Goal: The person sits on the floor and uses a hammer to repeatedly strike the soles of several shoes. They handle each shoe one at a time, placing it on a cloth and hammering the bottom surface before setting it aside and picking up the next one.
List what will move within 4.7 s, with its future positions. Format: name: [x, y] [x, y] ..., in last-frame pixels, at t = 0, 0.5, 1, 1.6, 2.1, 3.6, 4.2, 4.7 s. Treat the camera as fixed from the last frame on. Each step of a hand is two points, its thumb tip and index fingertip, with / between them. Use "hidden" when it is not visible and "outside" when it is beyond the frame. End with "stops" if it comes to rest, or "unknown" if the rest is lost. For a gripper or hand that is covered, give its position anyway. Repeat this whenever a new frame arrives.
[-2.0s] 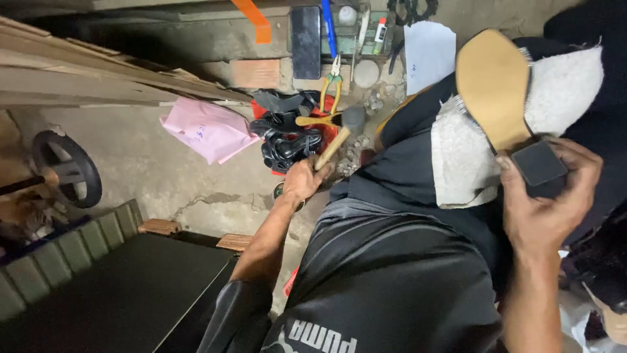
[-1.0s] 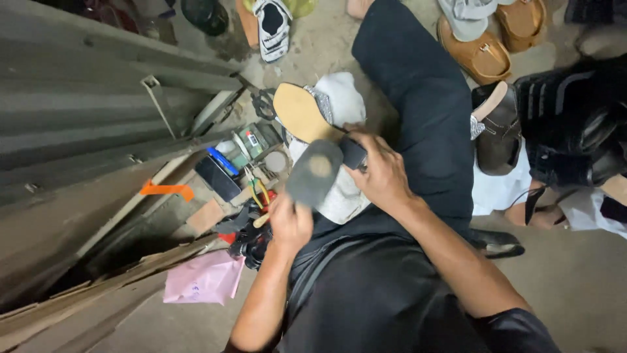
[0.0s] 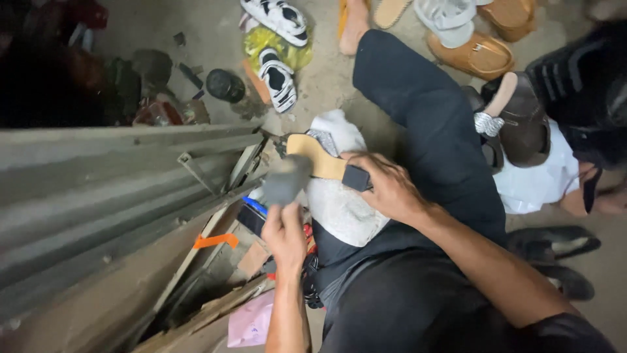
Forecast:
rubber mallet with wooden handle: [286, 182] [275, 180] [265, 163] [292, 159] [306, 153] [315, 169] [310, 175] [322, 182]
block-heel sandal with rhinestone bow: [325, 163] [350, 170] [345, 168] [337, 168] [340, 166] [331, 164] [320, 149] [331, 142]
left hand: [293, 205]/[294, 224] [285, 197]/[295, 210] [275, 180]/[285, 200] [299, 178]/[312, 203] [312, 176]/[316, 179] [312, 187]/[315, 188] [308, 198]/[315, 214] [316, 200]/[324, 212]
right hand: [354, 184]/[343, 161] [379, 193]/[373, 171] [378, 191]/[367, 163] [366, 189]/[354, 163] [361, 186]/[357, 161] [363, 188]/[363, 164] [352, 187]/[344, 149] [350, 181]/[351, 144]

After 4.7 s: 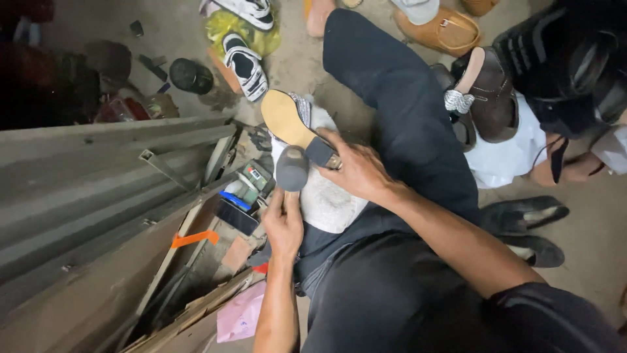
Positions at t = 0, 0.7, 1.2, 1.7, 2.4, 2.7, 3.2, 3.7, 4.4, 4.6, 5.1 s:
rubber mallet with wooden handle: [292, 171] [253, 163] [232, 155] [249, 160] [235, 143] [258, 148] [248, 166] [219, 175] [269, 171] [248, 177] [279, 173]
block-heel sandal with rhinestone bow: [297, 128] [298, 132] [299, 134] [310, 154] [305, 157] [302, 157] [288, 151] [269, 146] [266, 142] [265, 141] [266, 146]
left hand: [286, 190]/[296, 202] [282, 205]/[282, 199] [278, 198]/[264, 196] [257, 182]/[271, 199] [237, 162]/[255, 162] [262, 168]/[276, 186] [257, 186]/[268, 200] [231, 197]/[253, 194] [269, 194]/[283, 205] [253, 196]/[281, 223] [275, 198]/[283, 217]
right hand: [320, 168]/[318, 130] [321, 172]/[320, 128] [327, 175]/[319, 131] [350, 187]/[332, 147] [350, 183]/[329, 145] [341, 182]/[321, 143] [325, 180]/[311, 141] [306, 165]/[298, 124] [306, 171]/[298, 137] [305, 165]/[288, 142] [308, 165]/[288, 143]

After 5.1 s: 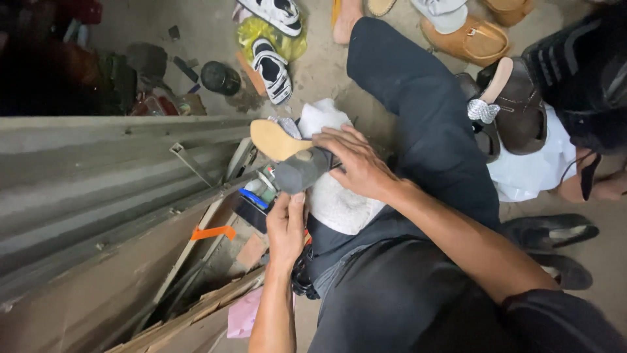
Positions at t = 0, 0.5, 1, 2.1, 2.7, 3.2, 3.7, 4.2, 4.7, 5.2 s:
rubber mallet with wooden handle: [301, 172] [294, 168] [287, 179] [309, 176] [278, 169] [267, 175] [277, 160] [290, 153] [297, 168] [289, 173]
block-heel sandal with rhinestone bow: [291, 145] [289, 145] [289, 146] [302, 146] [304, 150] [336, 158] stops
left hand: [295, 195]/[302, 215] [294, 190]/[302, 203] [293, 200]/[298, 215] [307, 193]/[308, 197] [281, 194]/[289, 204] [272, 192]/[286, 210] [280, 180]/[290, 191] [289, 172]/[298, 176] [296, 187]/[299, 209] [288, 188]/[302, 204]
right hand: [329, 166]/[312, 143] [317, 172]/[307, 150] [314, 173]/[308, 152] [336, 177]/[328, 162] [332, 176]/[325, 158] [363, 187]/[357, 166] [351, 184]/[352, 162] [353, 188]/[351, 161] [361, 186]/[358, 170] [355, 192]/[350, 170]

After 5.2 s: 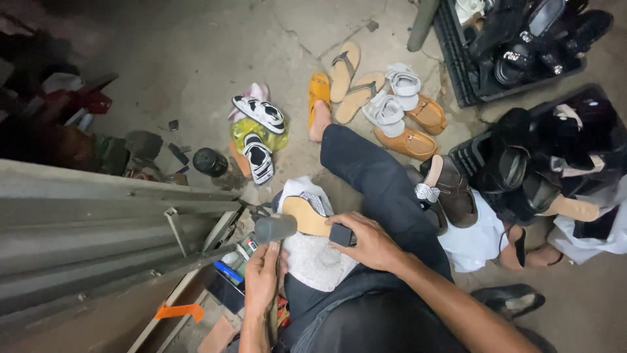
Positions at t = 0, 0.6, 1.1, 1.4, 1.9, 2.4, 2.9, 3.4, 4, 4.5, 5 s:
rubber mallet with wooden handle: [275, 229] [260, 234] [279, 231] [278, 230] [295, 239] [262, 236] [279, 261] [294, 268] [281, 219] [281, 213] [277, 233]
block-heel sandal with rhinestone bow: [315, 219] [319, 227] [319, 220] [320, 222] [316, 218] [293, 209] [294, 206] [292, 207] [298, 209] [302, 215] [310, 208]
left hand: [274, 243]/[286, 258] [263, 254]/[262, 250] [279, 250]/[282, 245] [279, 241]/[288, 250] [299, 255]/[294, 268] [272, 246]/[283, 267] [291, 274]/[287, 272] [305, 283]/[300, 283] [281, 236]/[288, 247] [280, 229]/[287, 242] [286, 252]/[284, 263]
right hand: [331, 245]/[327, 225] [343, 214]/[326, 224] [359, 225]/[350, 206] [335, 248]/[338, 220] [330, 243]/[323, 203] [308, 227]/[302, 193] [305, 228]/[303, 193] [304, 231]/[300, 198] [308, 228]/[304, 201] [312, 232]/[306, 202] [329, 235]/[325, 199]

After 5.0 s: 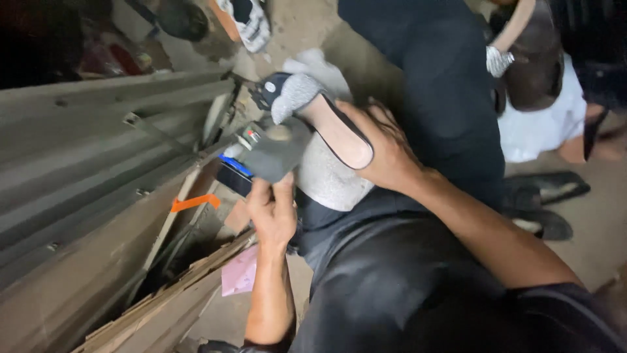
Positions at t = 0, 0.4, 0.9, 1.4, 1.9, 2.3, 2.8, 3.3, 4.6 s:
rubber mallet with wooden handle: [275, 152] [275, 151] [254, 144] [266, 126] [274, 129] [279, 134] [273, 122] [267, 120] [276, 117]
block-heel sandal with rhinestone bow: [319, 117] [316, 122] [341, 138] [344, 133] [333, 131] [338, 121] [334, 117] [325, 119] [326, 118]
left hand: [289, 177]/[288, 190] [286, 168]/[286, 181] [269, 165]/[274, 184] [274, 149]/[274, 163] [279, 150]/[282, 148] [283, 154]/[287, 156] [275, 148]/[280, 163] [267, 144]/[275, 154] [278, 144]/[285, 160]
right hand: [346, 153]/[341, 105] [343, 153]/[336, 109] [374, 174]/[359, 120] [377, 174]/[352, 111] [372, 164]/[341, 111] [352, 146]/[379, 81] [348, 123]/[367, 100] [338, 128]/[360, 95] [334, 127]/[356, 92]

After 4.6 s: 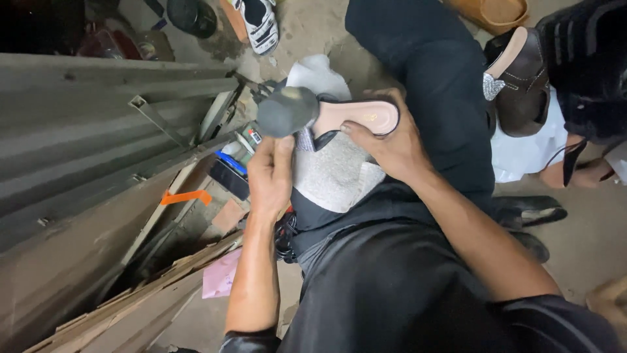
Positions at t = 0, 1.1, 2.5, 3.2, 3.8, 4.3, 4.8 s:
rubber mallet with wooden handle: [286, 114] [292, 122] [282, 126] [283, 125] [278, 126] [284, 130] [268, 130]
block-heel sandal with rhinestone bow: [335, 118] [337, 116] [333, 118] [336, 119] [335, 119] [332, 119] [307, 130]
left hand: [286, 139]/[290, 156] [289, 148]/[291, 168] [283, 152]/[289, 170] [281, 150]/[288, 170] [277, 154]/[283, 168] [290, 154]/[288, 172] [269, 157]/[277, 171]
right hand: [343, 127]/[366, 96] [348, 129]/[369, 106] [345, 128]/[367, 102] [348, 129]/[370, 107] [346, 130]/[369, 107] [347, 131]/[370, 104] [323, 147]/[321, 117]

